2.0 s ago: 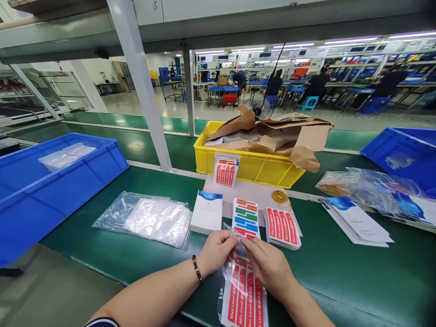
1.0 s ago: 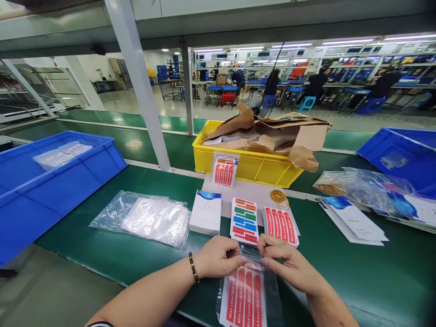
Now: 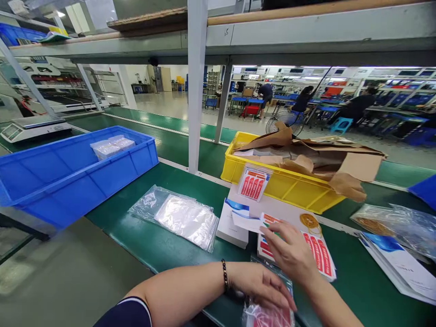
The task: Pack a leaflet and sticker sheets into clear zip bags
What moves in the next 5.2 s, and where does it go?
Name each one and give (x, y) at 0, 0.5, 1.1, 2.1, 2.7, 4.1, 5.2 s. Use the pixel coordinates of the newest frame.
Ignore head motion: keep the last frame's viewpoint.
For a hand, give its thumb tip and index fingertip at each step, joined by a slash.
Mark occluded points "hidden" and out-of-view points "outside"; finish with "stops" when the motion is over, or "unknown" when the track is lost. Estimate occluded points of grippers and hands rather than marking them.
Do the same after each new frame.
clear zip bag: (269, 313) (290, 320) (270, 321) outside (309, 326) outside (277, 321)
white and blue leaflet: (247, 218) (284, 268) (283, 287) (256, 274) (258, 267) (355, 264) (331, 266)
multicolour sticker sheet: (270, 234) (270, 234) (275, 232) (277, 277) (275, 273) (333, 241) (308, 248)
red sticker sheet: (318, 254) (318, 254) (318, 254) (318, 254) (319, 254) (318, 252) (298, 266)
left hand: (284, 304)/(295, 311) (274, 271)/(289, 265) (278, 290)/(291, 284) (274, 259)/(283, 268) (273, 257)/(280, 264) (287, 320)/(285, 317) (275, 278)/(279, 280)
right hand: (269, 239)/(260, 232) (325, 291)/(308, 280) (289, 228)/(291, 230) (311, 267)/(314, 254) (330, 269)/(316, 253) (339, 254)/(336, 249) (317, 260)/(314, 257)

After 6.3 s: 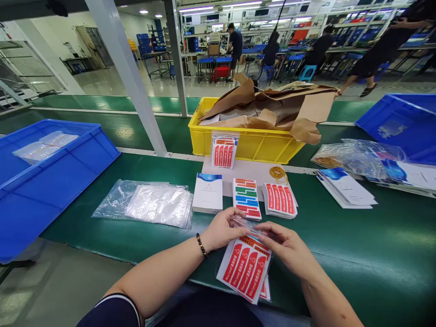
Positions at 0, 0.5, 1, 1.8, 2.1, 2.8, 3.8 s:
clear zip bag: (245, 263) (247, 261) (247, 263) (247, 250) stops
multicolour sticker sheet: (253, 243) (253, 240) (254, 243) (254, 236) (249, 232) stops
red sticker sheet: (244, 269) (246, 266) (246, 270) (246, 260) stops
clear zip bag: hidden hidden hidden hidden (160, 204) (199, 225) (212, 244)
left hand: (251, 232)/(248, 221) (247, 222)/(244, 225) (245, 224)/(243, 226) (249, 230)/(250, 219) (202, 210)/(202, 212) (190, 223)/(187, 233) (230, 244)/(229, 256)
right hand: (259, 236)/(252, 229) (258, 229)/(259, 234) (260, 231)/(265, 245) (254, 227)/(251, 221) unknown

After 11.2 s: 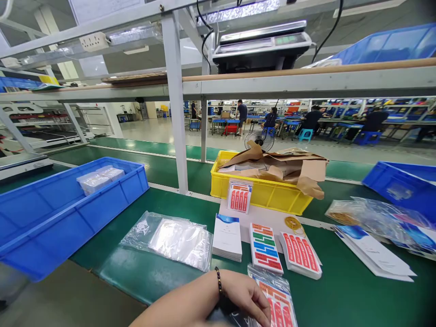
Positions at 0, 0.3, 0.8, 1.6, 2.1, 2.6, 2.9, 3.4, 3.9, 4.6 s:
clear zip bag: (235, 317) (230, 312) (247, 312) (303, 315) (298, 300) (294, 293) (292, 289) (295, 299) (300, 321) (299, 323)
white and blue leaflet: (228, 234) (228, 234) (229, 231) (272, 287) (266, 281) (250, 274) (249, 272) (250, 263) (258, 266) (258, 263)
multicolour sticker sheet: (265, 246) (265, 246) (265, 246) (264, 240) (268, 231) (274, 278) (269, 277) (269, 276) (274, 298) (274, 297)
left hand: (270, 306)/(268, 307) outside (268, 316)/(272, 326) (266, 271)/(274, 277) (259, 259)/(269, 265) (252, 244)/(272, 258) (263, 262)/(269, 260) (268, 269)/(272, 262) (273, 290)/(280, 283) (274, 287)/(281, 282)

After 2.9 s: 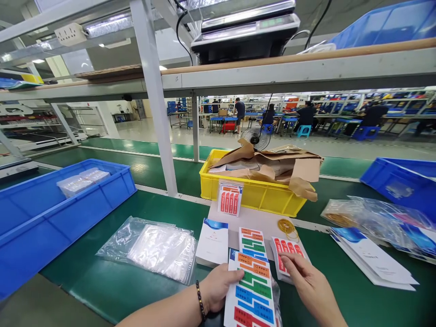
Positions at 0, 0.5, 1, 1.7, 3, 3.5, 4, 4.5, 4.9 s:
clear zip bag: (277, 307) (278, 320) outside outside outside outside outside outside outside
white and blue leaflet: (232, 286) (232, 276) (241, 279) (240, 277) (240, 274) stops
multicolour sticker sheet: (253, 292) (253, 290) (257, 317) (255, 317) (254, 314) (254, 315) (253, 312) stops
left hand: (246, 275)/(254, 271) (250, 284)/(257, 274) (254, 310)/(264, 300) (254, 307)/(265, 298) (252, 303)/(263, 295) (252, 303)/(262, 295) (253, 300)/(263, 293) stops
right hand: (278, 260)/(276, 261) (268, 265)/(274, 284) (283, 256)/(298, 255) (296, 262)/(300, 268) (286, 274)/(293, 269) (294, 283)/(294, 273) (293, 273)/(294, 272) (296, 283)/(295, 272) (301, 281)/(293, 270)

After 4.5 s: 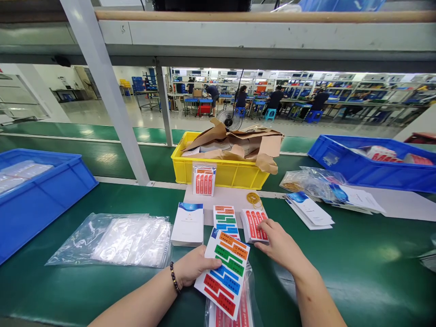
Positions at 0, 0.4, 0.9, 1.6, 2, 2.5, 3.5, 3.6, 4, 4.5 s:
clear zip bag: (247, 300) (249, 300) (250, 300) (225, 288) (226, 290) (240, 281) (235, 291) (231, 286) (226, 293) (225, 289)
white and blue leaflet: (212, 243) (212, 244) (206, 252) (203, 266) (203, 269) (204, 273) (262, 224) (273, 221) (257, 226) (249, 231)
multicolour sticker sheet: (224, 273) (225, 272) (222, 260) (227, 228) (227, 227) (219, 222) (249, 211) (262, 203) (244, 214) (236, 222)
red sticker sheet: (256, 224) (256, 224) (257, 224) (210, 239) (209, 239) (214, 245) (237, 228) (246, 218) (232, 233) (227, 242)
left hand: (224, 264)/(233, 254) (225, 264)/(232, 254) (221, 255)/(225, 250) (201, 226)/(216, 228) (213, 237)/(221, 232) (216, 242)/(223, 241) (220, 261)/(222, 255) (218, 259)/(221, 262) (221, 257)/(223, 260) (219, 260)/(221, 262)
right hand: (259, 241)/(258, 233) (263, 239)/(258, 232) (271, 230)/(259, 225) (227, 256)/(218, 255) (227, 257)/(219, 258) (236, 240)/(233, 239) (251, 225)/(250, 220) (261, 218)/(261, 214) (247, 228)/(246, 223) (240, 235)/(239, 229)

